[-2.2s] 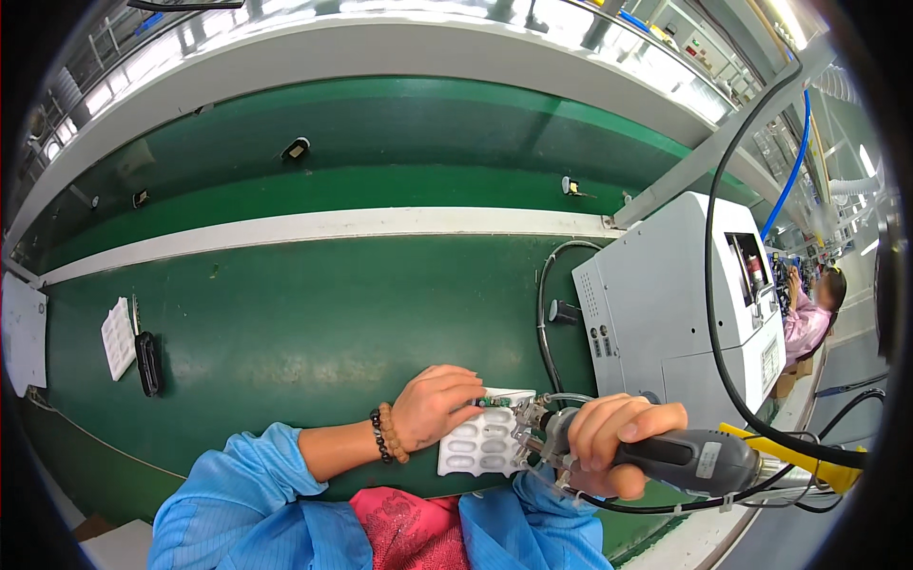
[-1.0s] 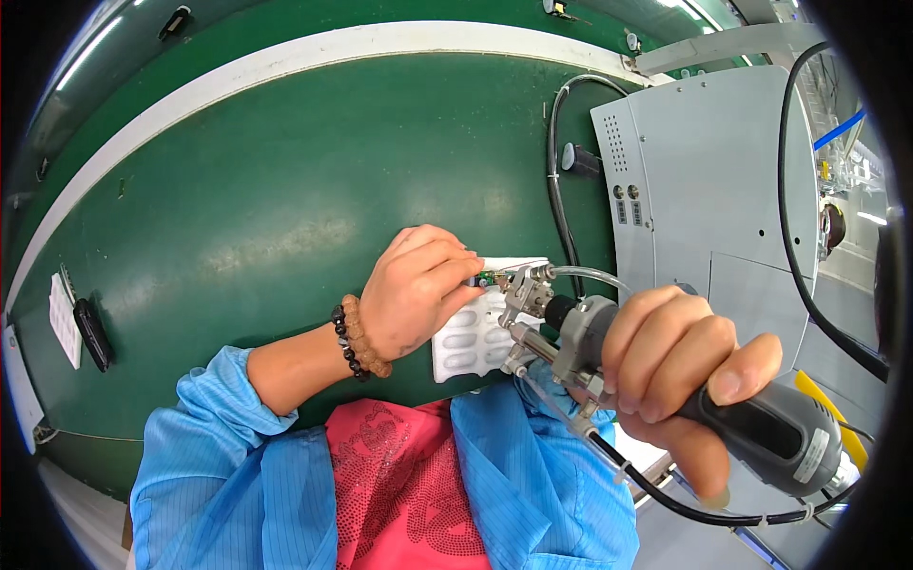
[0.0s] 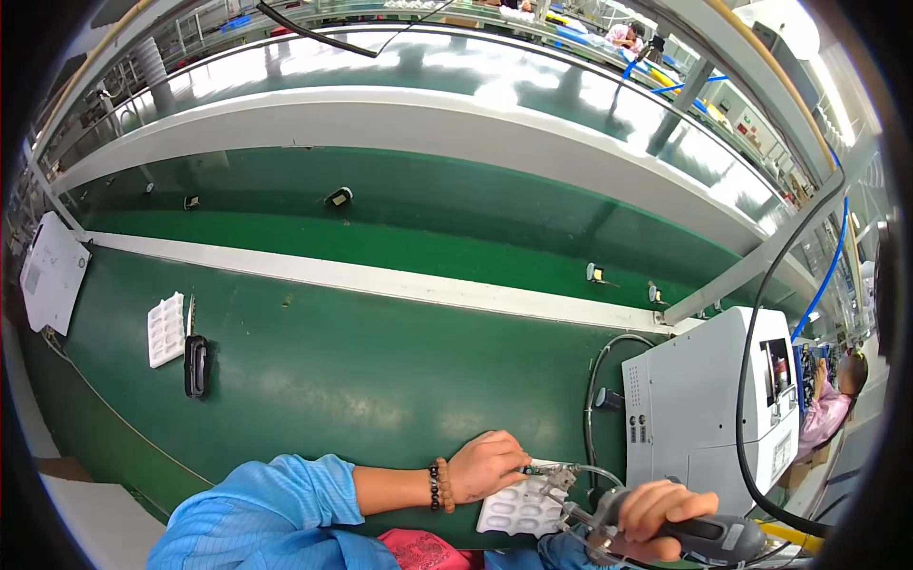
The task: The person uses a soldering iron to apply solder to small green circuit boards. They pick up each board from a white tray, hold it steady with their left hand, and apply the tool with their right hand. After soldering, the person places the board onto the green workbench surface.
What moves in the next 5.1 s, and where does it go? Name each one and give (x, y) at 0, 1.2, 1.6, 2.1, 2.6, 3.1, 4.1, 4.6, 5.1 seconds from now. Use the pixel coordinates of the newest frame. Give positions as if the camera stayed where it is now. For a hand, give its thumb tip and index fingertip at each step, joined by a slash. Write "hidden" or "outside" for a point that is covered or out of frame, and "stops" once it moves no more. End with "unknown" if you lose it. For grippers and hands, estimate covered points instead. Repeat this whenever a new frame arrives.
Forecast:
grey handheld soldering/driver tool: (678, 527) (690, 521) (693, 509) (681, 513) (657, 517) (635, 490) (652, 510) (675, 520) (685, 508)
small green circuit board assembly: (528, 469) (482, 244) (367, 219) stops
small green circuit board assembly: (596, 274) (596, 274) (579, 274) (602, 387) (547, 464) (534, 458) (532, 457) (518, 327) (444, 199)
small green circuit board assembly: (655, 294) (655, 294) (655, 294) (655, 294) (655, 294) (655, 294) (655, 294) (655, 294) (596, 286)
left hand: (521, 478)/(526, 462) (476, 250)/(467, 236) (564, 278)/(574, 258) (566, 382)/(572, 368) (517, 473)/(528, 459) (516, 475)/(525, 457) (517, 474)/(525, 457) (503, 335)/(500, 317) (574, 285)/(582, 270)
right hand: (665, 555)/(676, 510) (664, 561)/(676, 514) (677, 562)/(686, 510) (678, 565)/(691, 510) (666, 569)/(684, 520) (647, 555)/(651, 487) (658, 561)/(679, 513) outside/(692, 519) (679, 542)/(686, 515)

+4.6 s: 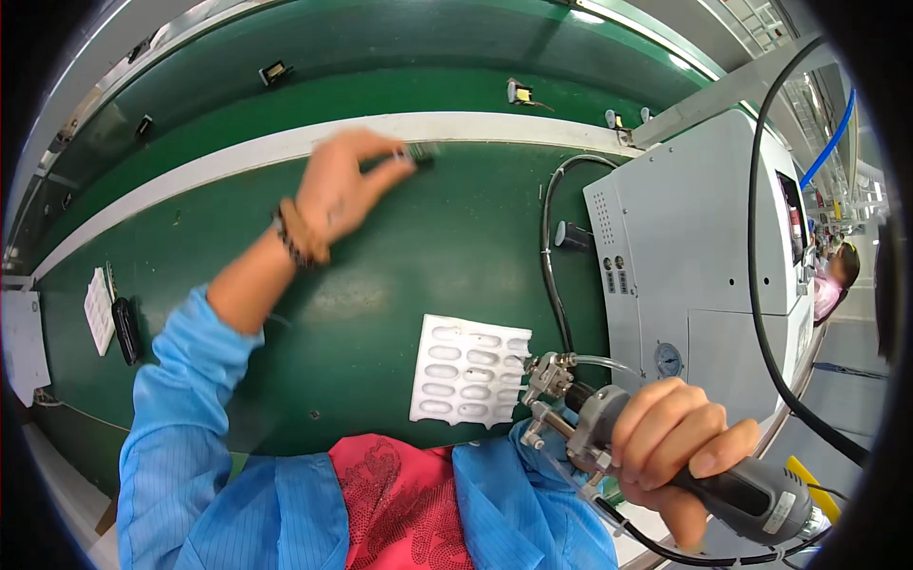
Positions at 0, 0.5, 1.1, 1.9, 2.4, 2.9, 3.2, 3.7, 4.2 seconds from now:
grey handheld soldering/driver tool: (678, 456) (695, 435) (679, 443) (603, 395) (586, 365) (665, 462) (678, 458) (700, 432) (698, 426)
small green circuit board assembly: (414, 152) (297, 35) stops
small green circuit board assembly: (519, 94) (525, 95) (498, 313) (472, 336) (465, 333) (470, 333) (412, 136) (351, 12) (351, 12)
small green circuit board assembly: (615, 121) (615, 121) (615, 121) (615, 121) (615, 121) (615, 121) (615, 121) (556, 111) (549, 195)
left hand: (406, 169)/(399, 148) (507, 102)/(515, 84) (469, 324)/(483, 298) (463, 354)/(471, 329) (462, 355)/(471, 327) (461, 349)/(467, 321) (401, 159)/(390, 134) (539, 125)/(549, 105) (511, 215)/(522, 190)
right hand: (672, 552)/(705, 459) (681, 504)/(696, 447) (682, 526)/(710, 454) (594, 516)/(626, 408) (594, 509)/(608, 366) outside/(724, 495) (674, 561)/(705, 471) (683, 530)/(714, 453) (695, 519)/(717, 444)

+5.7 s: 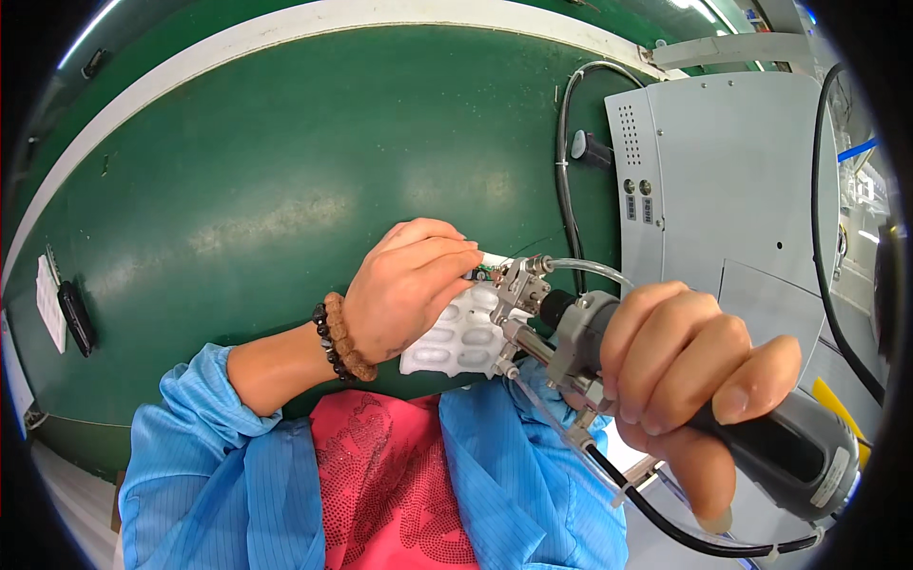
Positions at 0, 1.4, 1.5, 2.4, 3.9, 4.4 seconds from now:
grey handheld soldering/driver tool: (692, 388) (744, 429) (744, 422) (717, 439) (729, 419) (739, 457)
small green circuit board assembly: (482, 272) outside stops
small green circuit board assembly: hidden outside outside (512, 290) (491, 272) outside
left hand: (460, 285)/(476, 255) outside outside (468, 291)/(483, 263) (466, 288)/(479, 257) (358, 16)/outside
right hand: (685, 536)/(730, 404) (726, 519)/(752, 448) (730, 512)/(754, 442) (705, 548)/(753, 469) (729, 544)/(772, 446) (721, 544)/(757, 463)

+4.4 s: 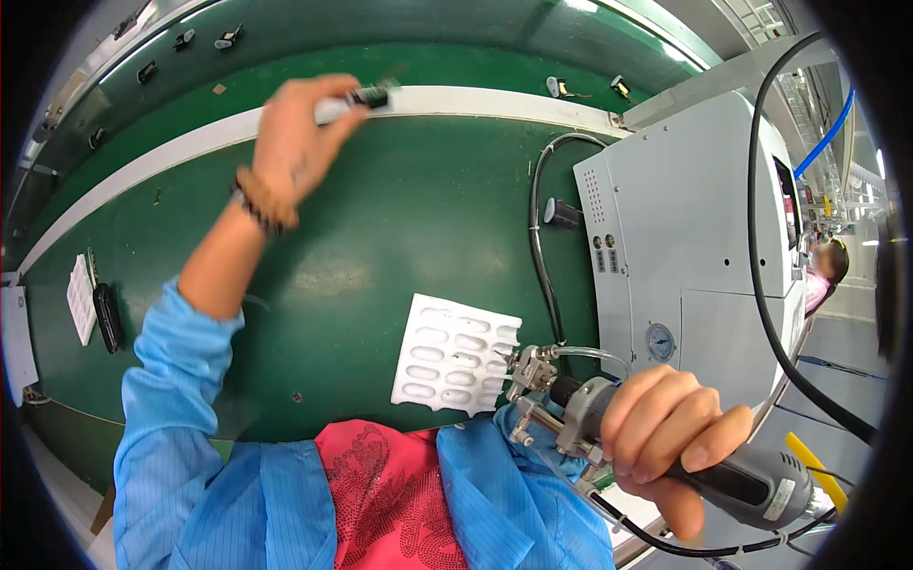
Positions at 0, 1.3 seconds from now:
grey handheld soldering/driver tool: (671, 442) (666, 403)
small green circuit board assembly: (364, 98) (311, 92)
small green circuit board assembly: (558, 88) (457, 305)
left hand: (359, 123)/(349, 97) (438, 314)/(447, 285)
right hand: (673, 535)/(692, 445) (688, 501)/(704, 398)

